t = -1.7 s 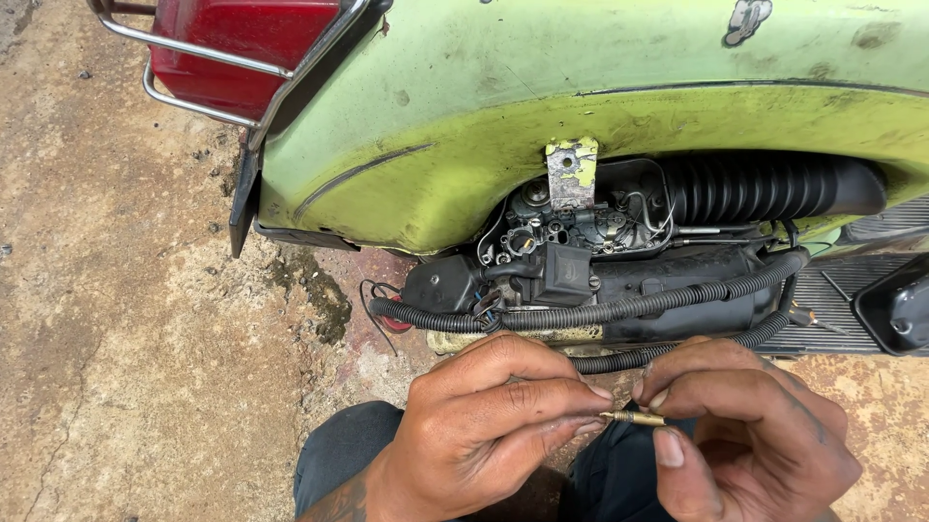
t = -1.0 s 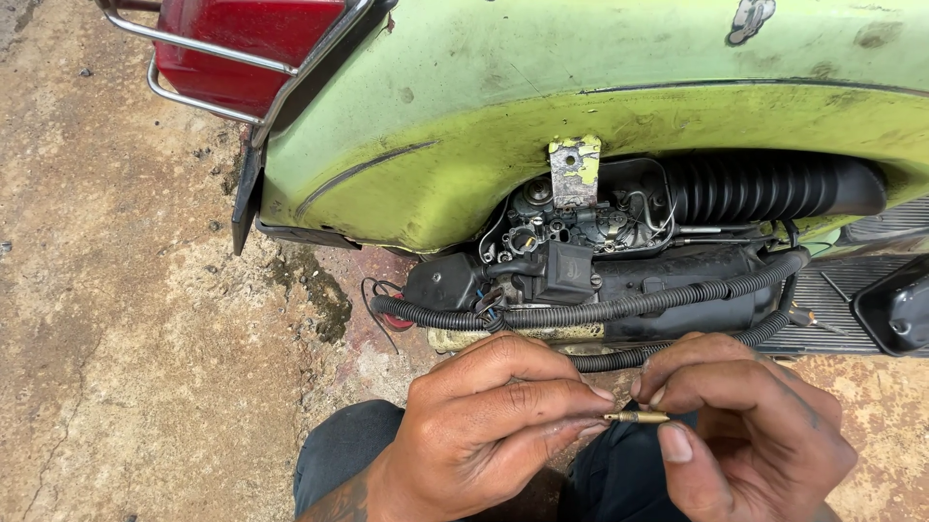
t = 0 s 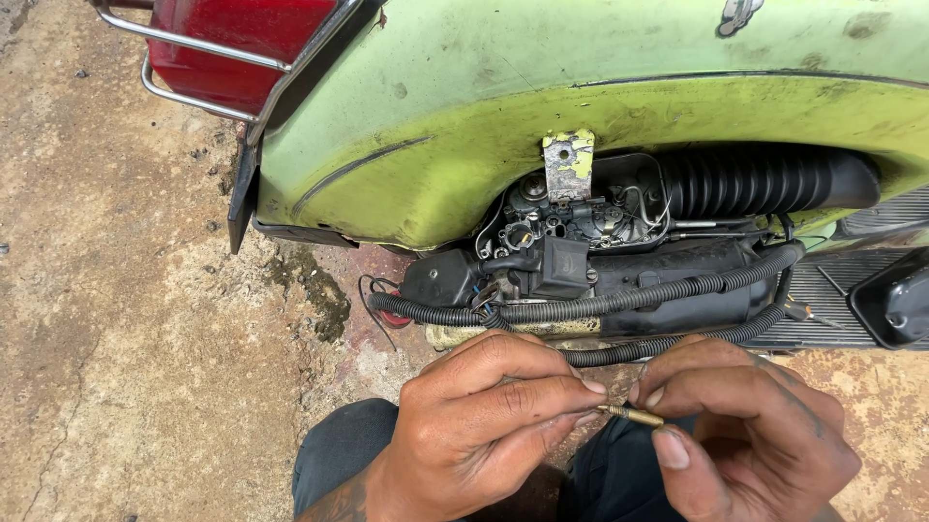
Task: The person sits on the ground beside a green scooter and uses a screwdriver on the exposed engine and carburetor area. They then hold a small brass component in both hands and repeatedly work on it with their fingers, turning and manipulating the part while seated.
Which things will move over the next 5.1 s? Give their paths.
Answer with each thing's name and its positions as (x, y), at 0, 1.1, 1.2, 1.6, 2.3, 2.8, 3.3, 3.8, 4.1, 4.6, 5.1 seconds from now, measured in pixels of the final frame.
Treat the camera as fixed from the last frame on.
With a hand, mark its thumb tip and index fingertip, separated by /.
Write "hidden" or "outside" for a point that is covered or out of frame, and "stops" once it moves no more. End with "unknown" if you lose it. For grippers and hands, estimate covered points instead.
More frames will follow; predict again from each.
small brass carburetor jet: (633, 415) (626, 407) (626, 407) (625, 400) (619, 384) (611, 388) (610, 386) (608, 385) (602, 383) stops
left hand: (579, 408)/(595, 391) (581, 409)/(592, 386) (580, 409)/(592, 387) (577, 403)/(594, 386) (577, 395)/(589, 379) (569, 392)/(585, 376) (570, 393)/(583, 377) (568, 395)/(583, 379) (573, 394)/(583, 381) stops
right hand: (660, 430)/(657, 398) (635, 414)/(660, 398) (634, 411)/(659, 398) (635, 405)/(653, 384) (637, 393)/(655, 376) (643, 384)/(649, 377) (643, 383)/(643, 372) (625, 393)/(636, 374) (612, 389)/(626, 370) (609, 383)/(617, 375) (609, 393)/(610, 372)

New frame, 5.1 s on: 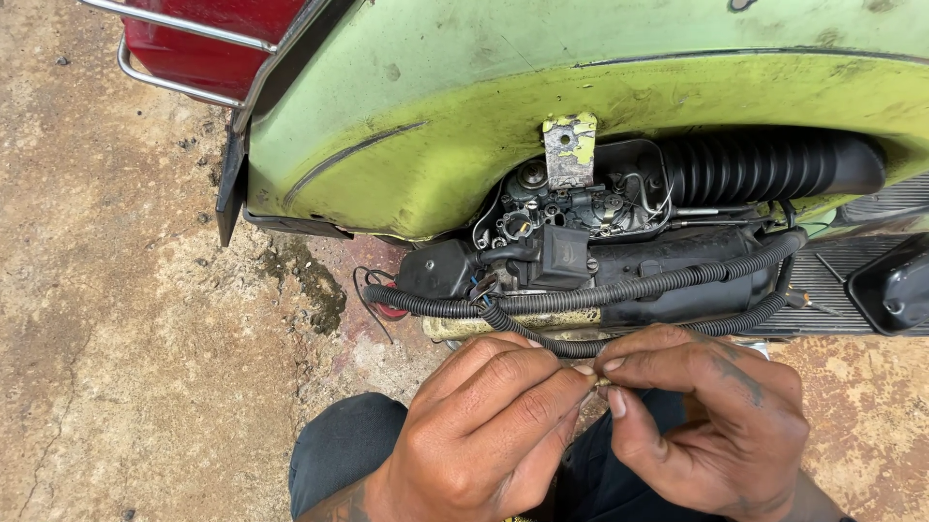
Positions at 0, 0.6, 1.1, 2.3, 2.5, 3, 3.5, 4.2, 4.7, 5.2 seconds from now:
small brass carburetor jet: (602, 381) (590, 371) (589, 366) (587, 370) (590, 377) (587, 385) (585, 393) (577, 359) (594, 362) (583, 363)
left hand: (581, 392)/(586, 379) (567, 381)/(580, 368) (565, 376)/(580, 358) (565, 386)/(576, 367) (573, 405)/(578, 379) (556, 411)/(568, 387) (543, 399)/(559, 400) (544, 363)/(557, 353) (560, 356)/(576, 349) (558, 354)/(574, 344)
right hand: (612, 388)/(613, 366) (604, 376)/(603, 364) (602, 365)/(603, 362) (601, 372)/(592, 359) (602, 381)/(600, 372) (593, 381)/(590, 380) (602, 376)/(603, 376) (572, 366)/(580, 341) (593, 392)/(603, 364) (593, 403)/(602, 370)

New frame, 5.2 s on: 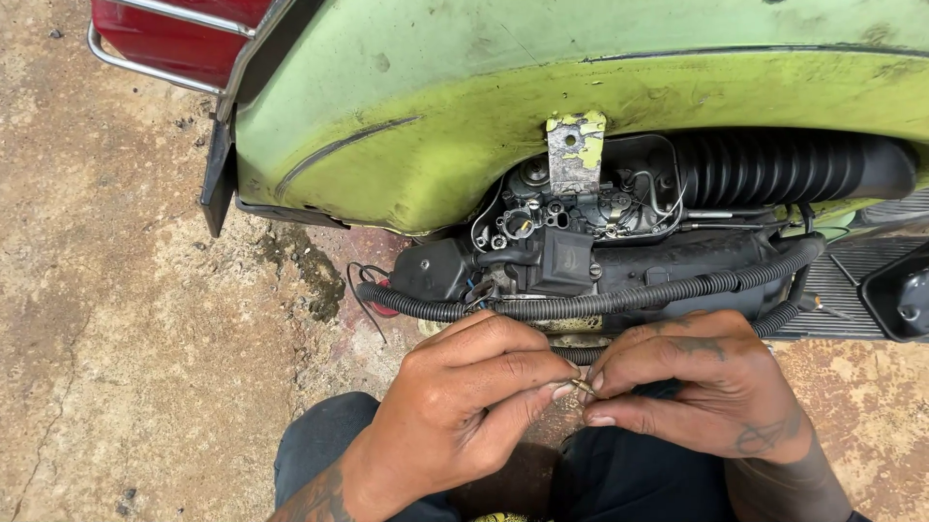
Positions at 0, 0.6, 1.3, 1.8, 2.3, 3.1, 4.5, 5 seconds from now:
small brass carburetor jet: (581, 386) (591, 400) (595, 402) (586, 386) (596, 408) (614, 449) (600, 412) (615, 416)
left hand: (554, 380)/(572, 369) (558, 399)/(575, 386) (563, 419)/(588, 399) (579, 425)/(590, 401) (567, 426)/(582, 406) (572, 463)/(602, 445) (556, 423)/(563, 406) (576, 442)/(584, 431)
right hand: (590, 425)/(601, 392) (589, 434)/(619, 407) (592, 422)/(604, 402) (598, 397)/(591, 385) (590, 403)/(593, 391) (623, 451)/(610, 435) (616, 432)/(611, 387) (607, 432)/(602, 417)

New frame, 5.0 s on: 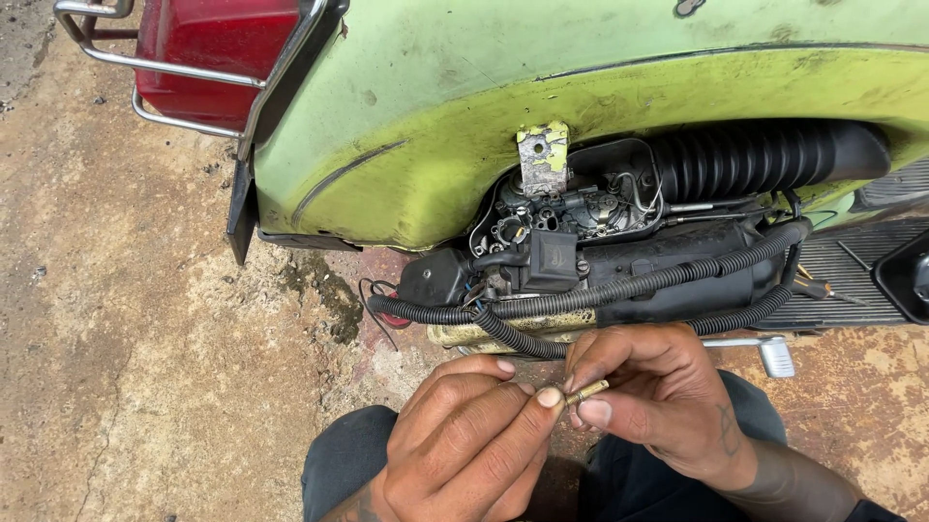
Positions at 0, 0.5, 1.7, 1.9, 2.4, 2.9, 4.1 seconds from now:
small brass carburetor jet: (585, 391) (597, 395) outside outside outside hidden (569, 378)
left hand: (549, 415)/(553, 403) (567, 399)/(574, 385) (602, 444)/(619, 417) (626, 465)/(642, 446) (843, 313)/(858, 313) (918, 257)/(917, 237) (552, 397)/(559, 355)
right hand: (582, 408)/(578, 396) (594, 396)/(601, 386) outside/(927, 385) outside outside outside/(928, 485) (585, 385)/(594, 363)

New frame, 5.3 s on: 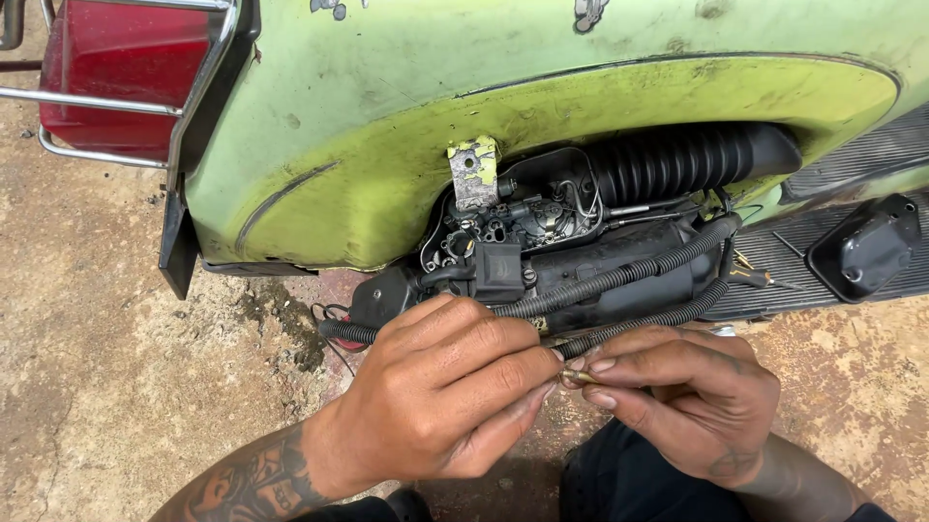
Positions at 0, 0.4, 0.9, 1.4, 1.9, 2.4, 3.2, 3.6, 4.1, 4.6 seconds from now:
small brass carburetor jet: (579, 376) (583, 380) (571, 390) (560, 401) hidden hidden (554, 377) (561, 384) (556, 384) hidden
left hand: (545, 388)/(552, 363) (565, 396)/(568, 368) (574, 391)/(555, 378) (567, 442)/(537, 432) (547, 410)/(540, 400) (547, 396)/(528, 392) (532, 377)/(530, 374) (547, 385)/(542, 381) (535, 387)/(521, 402) (531, 384)/(519, 406)
right hand: (594, 396)/(604, 370) (591, 399)/(603, 377) (579, 386)/(589, 378) (568, 421)/(567, 411) (564, 417)/(569, 400) (565, 402)/(563, 383) (580, 387)/(578, 372) (573, 391)/(580, 377) (567, 392)/(569, 388) (559, 396)/(561, 385)

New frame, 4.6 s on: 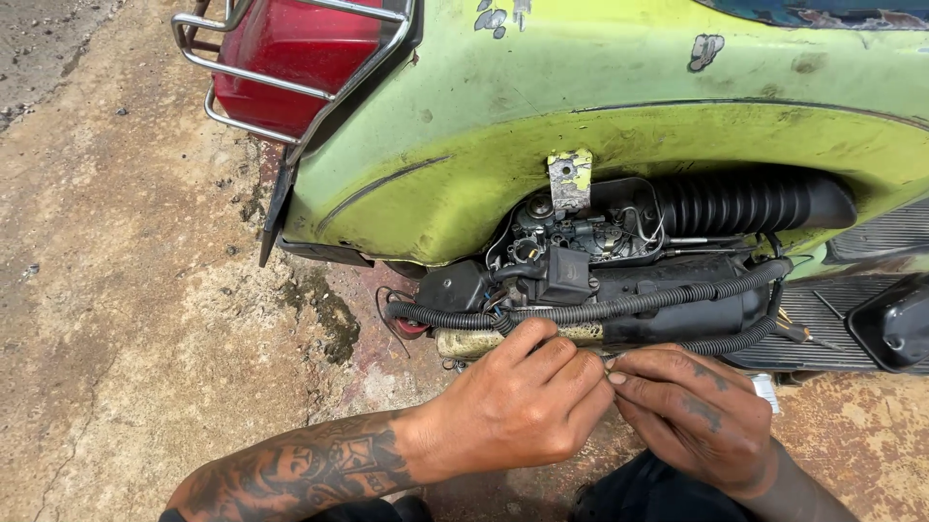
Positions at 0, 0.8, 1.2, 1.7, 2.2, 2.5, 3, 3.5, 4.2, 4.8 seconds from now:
small brass carburetor jet: hidden hidden (605, 408) (605, 400) (612, 389) (604, 389) (607, 392) (610, 390) hidden hidden
left hand: (599, 371)/(579, 394) (593, 399)/(566, 397) (608, 417)/(581, 404) (594, 403)/(590, 384) (591, 396)/(597, 388) (579, 395)/(591, 391) (598, 397)/(596, 396) (592, 395)/(601, 381) (591, 401)/(581, 406) (598, 425)/(572, 410)
right hand: (614, 394)/(617, 384) (605, 427)/(603, 412) (617, 433)/(615, 415) (620, 418)/(617, 399) (624, 416)/(621, 393) (615, 417)/(612, 398) (622, 426)/(620, 402) (620, 421)/(620, 397) (609, 431)/(598, 418) (612, 444)/(618, 424)

